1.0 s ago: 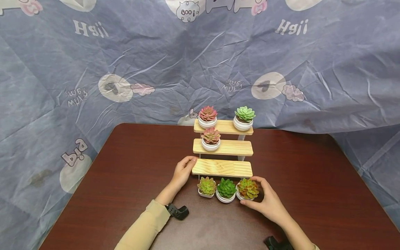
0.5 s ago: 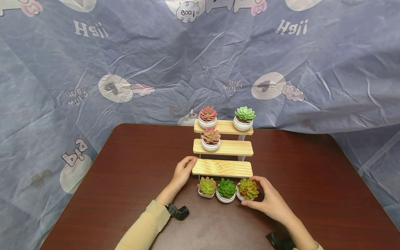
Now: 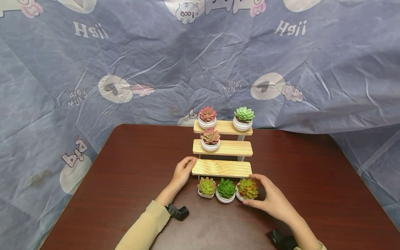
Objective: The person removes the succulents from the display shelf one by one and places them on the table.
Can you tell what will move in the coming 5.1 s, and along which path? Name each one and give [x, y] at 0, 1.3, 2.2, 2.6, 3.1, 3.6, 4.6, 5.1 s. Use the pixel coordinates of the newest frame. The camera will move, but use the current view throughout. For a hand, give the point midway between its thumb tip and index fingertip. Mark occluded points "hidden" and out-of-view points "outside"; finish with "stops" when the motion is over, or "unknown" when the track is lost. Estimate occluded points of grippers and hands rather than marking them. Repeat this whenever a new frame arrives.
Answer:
right hand: [251, 188] [242, 163] [232, 156] [230, 153] [225, 148] [222, 146] [217, 142] [216, 141]

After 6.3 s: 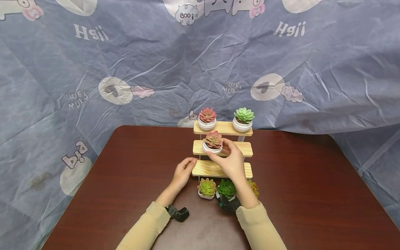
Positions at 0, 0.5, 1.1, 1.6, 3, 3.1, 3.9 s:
pale pink-green succulent in white pot: [213, 143] [216, 144] [220, 148] [228, 153] [253, 166] [255, 167] [268, 169]
right hand: [218, 146] [220, 147] [225, 151] [233, 156] [259, 170] [260, 170] [274, 173]

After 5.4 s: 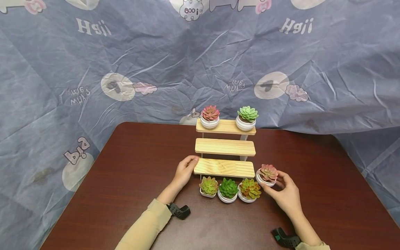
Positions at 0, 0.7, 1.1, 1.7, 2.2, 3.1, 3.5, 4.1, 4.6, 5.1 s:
right hand: [273, 178] [271, 181] [270, 180] [269, 179] [270, 174] [270, 161] [269, 153] [266, 142] [262, 137] [257, 134]

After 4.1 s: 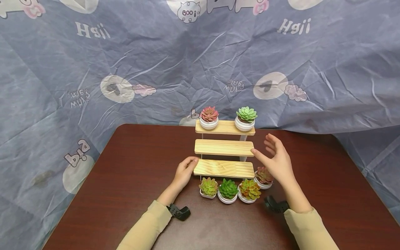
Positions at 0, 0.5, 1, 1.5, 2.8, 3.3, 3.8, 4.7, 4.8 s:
mint green succulent in white pot: [246, 119] [246, 119] [246, 119] [246, 119] [246, 119] [246, 119] [251, 122] [261, 132] [262, 133]
right hand: [265, 142] [262, 138] [256, 134] [254, 131] [252, 122] [253, 123] [257, 126] [267, 136] [268, 137]

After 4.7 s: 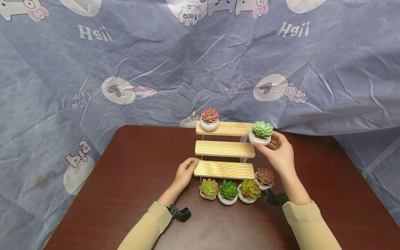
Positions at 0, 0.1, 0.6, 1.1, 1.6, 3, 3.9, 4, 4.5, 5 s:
mint green succulent in white pot: [261, 133] [262, 135] [267, 142] [268, 148] [270, 153] [277, 160] [280, 164] stops
right hand: [267, 137] [267, 139] [272, 145] [275, 152] [277, 157] [283, 164] [287, 167] stops

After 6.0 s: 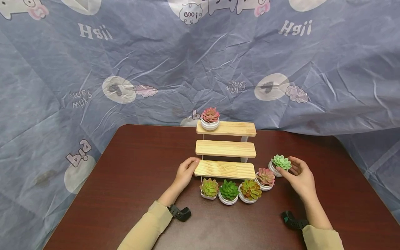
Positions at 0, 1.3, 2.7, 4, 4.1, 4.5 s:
right hand: [289, 163] [283, 139] [251, 126] [233, 122] [232, 122] [228, 121]

